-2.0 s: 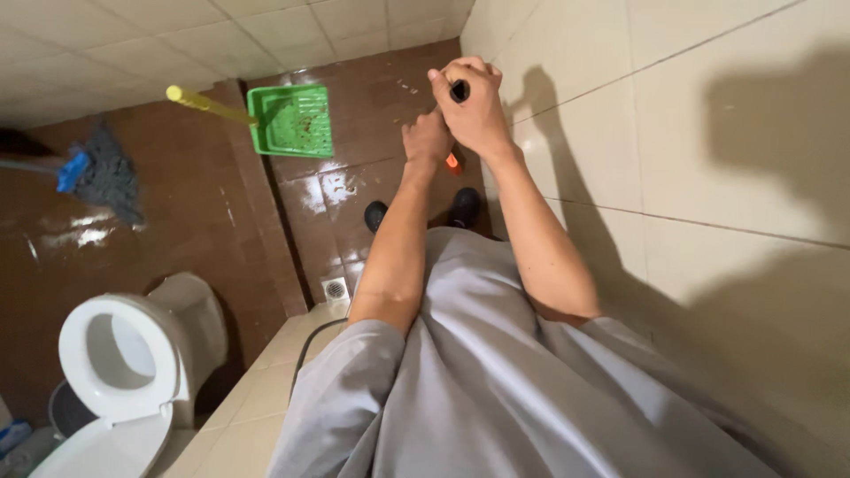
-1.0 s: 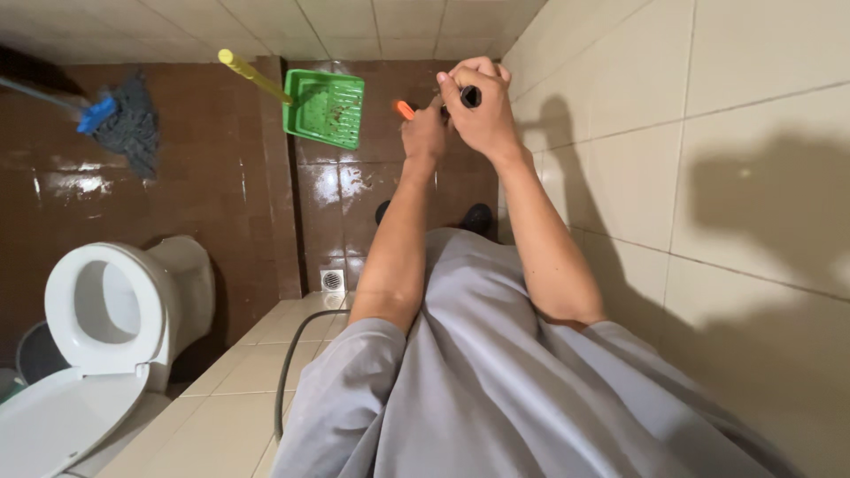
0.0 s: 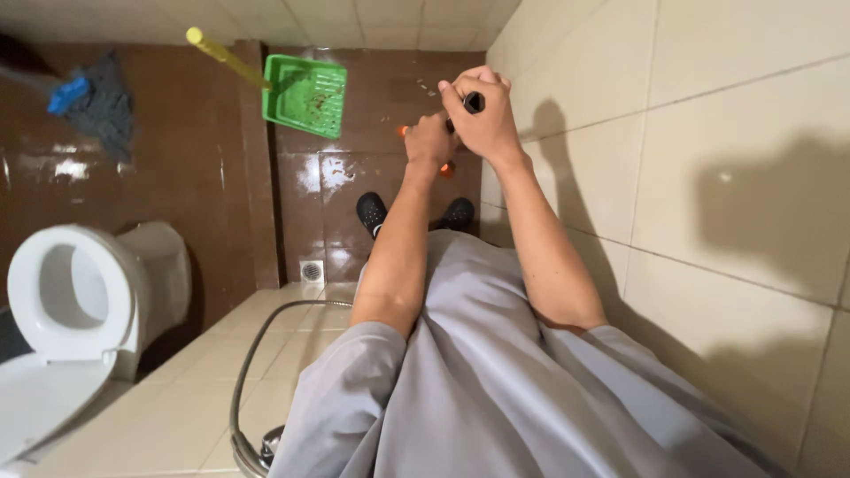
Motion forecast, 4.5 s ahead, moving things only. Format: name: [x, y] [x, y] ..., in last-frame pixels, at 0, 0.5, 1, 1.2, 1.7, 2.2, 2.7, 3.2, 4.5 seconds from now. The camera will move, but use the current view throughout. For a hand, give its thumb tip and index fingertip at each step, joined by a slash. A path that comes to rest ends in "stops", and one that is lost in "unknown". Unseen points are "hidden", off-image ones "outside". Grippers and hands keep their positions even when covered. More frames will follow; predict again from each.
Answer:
orange floor squeegee with long handle: [448, 129] [407, 123] [421, 96] [424, 106] [424, 109] [421, 94] [482, 135] [487, 134] [431, 105]
left hand: [460, 134]/[450, 129] [418, 126]/[412, 118] [444, 96]/[432, 97] [440, 97]/[434, 94] [434, 107]/[423, 107] [441, 98]/[434, 90] [498, 135]/[486, 125] [501, 139]/[495, 133] [455, 128]/[451, 124]
right hand: [443, 88]/[459, 106] [391, 86]/[406, 98] [412, 81]/[427, 92] [413, 78]/[430, 90] [400, 75]/[415, 83] [416, 75]/[430, 86] [479, 77]/[492, 94] [491, 90]/[504, 112] [438, 132]/[438, 120]

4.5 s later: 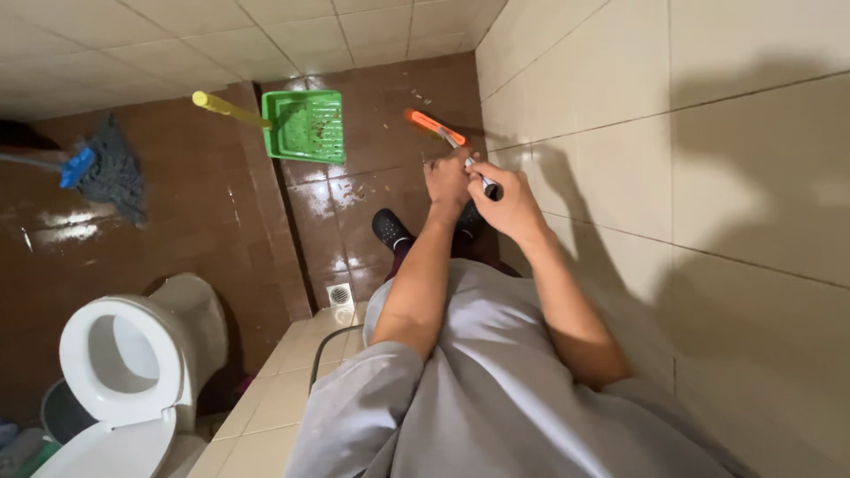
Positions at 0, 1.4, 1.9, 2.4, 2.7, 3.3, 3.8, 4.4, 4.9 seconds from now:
orange floor squeegee with long handle: [456, 146] [490, 155] [447, 173] [446, 170] [474, 167] [410, 179] [358, 170] [419, 159] [354, 170]
left hand: [478, 160]/[472, 156] [502, 187]/[504, 172] [465, 194]/[462, 182] [468, 184]/[469, 173] [494, 201]/[494, 182] [435, 206]/[431, 191] [395, 193]/[393, 179] [440, 199]/[444, 179] [391, 198]/[385, 181]
right hand: [475, 180]/[472, 167] [527, 218]/[522, 200] [493, 233]/[482, 218] [507, 214]/[497, 200] [507, 220]/[504, 213] [442, 240]/[436, 230] [399, 224]/[394, 216] [437, 209]/[435, 204] [386, 228]/[381, 218]

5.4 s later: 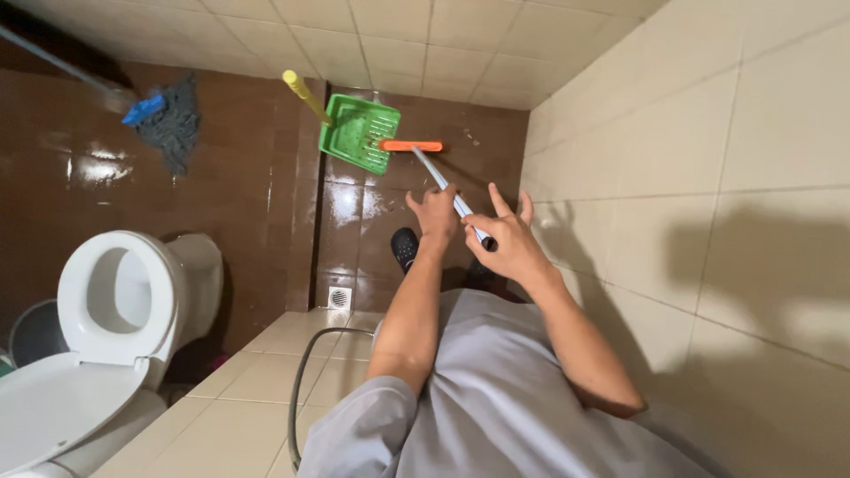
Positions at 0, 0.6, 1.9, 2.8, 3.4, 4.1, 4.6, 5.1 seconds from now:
orange floor squeegee with long handle: [437, 175] [565, 201] [505, 206] [516, 206] [490, 198] [530, 200] [501, 204] [476, 197]
left hand: [458, 205]/[458, 196] [558, 232]/[567, 223] [525, 244]/[524, 223] [530, 246]/[532, 220] [510, 236]/[510, 219] [549, 225]/[539, 211] [516, 238]/[517, 214] [506, 221]/[508, 210]
right hand: [468, 235]/[463, 224] [579, 257]/[579, 249] [546, 268]/[540, 260] [557, 272]/[550, 263] [551, 263]/[547, 251] [572, 247]/[573, 239] [544, 262]/[542, 251] [551, 249]/[543, 241]

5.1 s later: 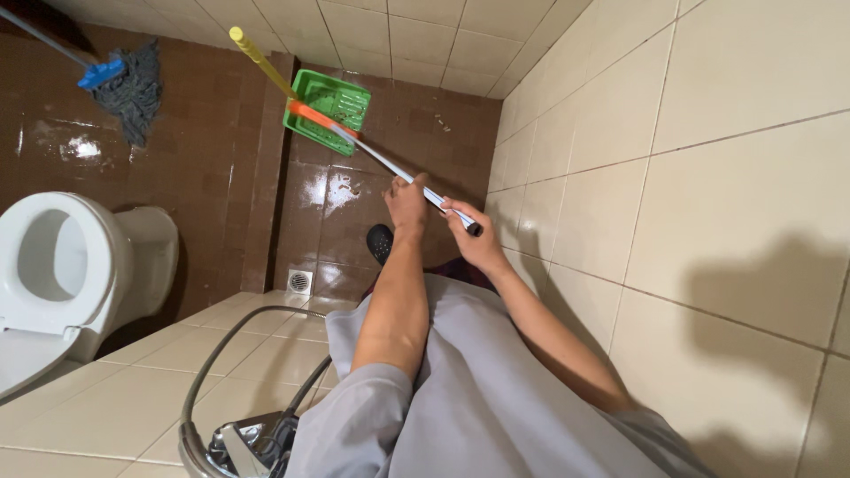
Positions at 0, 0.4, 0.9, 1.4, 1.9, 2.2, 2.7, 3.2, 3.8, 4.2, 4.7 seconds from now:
orange floor squeegee with long handle: [384, 161] [387, 149] [380, 152] [397, 150] [392, 155] [390, 154] [430, 133] [411, 143] [414, 146] [414, 140] [411, 148]
left hand: [421, 191]/[424, 180] [421, 183]/[428, 174] [420, 181]/[425, 175] [429, 181]/[436, 173] [425, 191]/[430, 178] [438, 193]/[439, 173] [453, 180]/[463, 167] [450, 188]/[454, 173] [445, 188]/[436, 162] [444, 188]/[436, 157] [446, 197]/[438, 166]
right hand: [449, 214]/[443, 207] [459, 208]/[452, 200] [456, 200]/[449, 195] [464, 206]/[457, 202] [453, 215]/[449, 209] [475, 199]/[465, 198] [475, 202]/[472, 195] [470, 204]/[461, 193] [460, 211]/[455, 202] stops

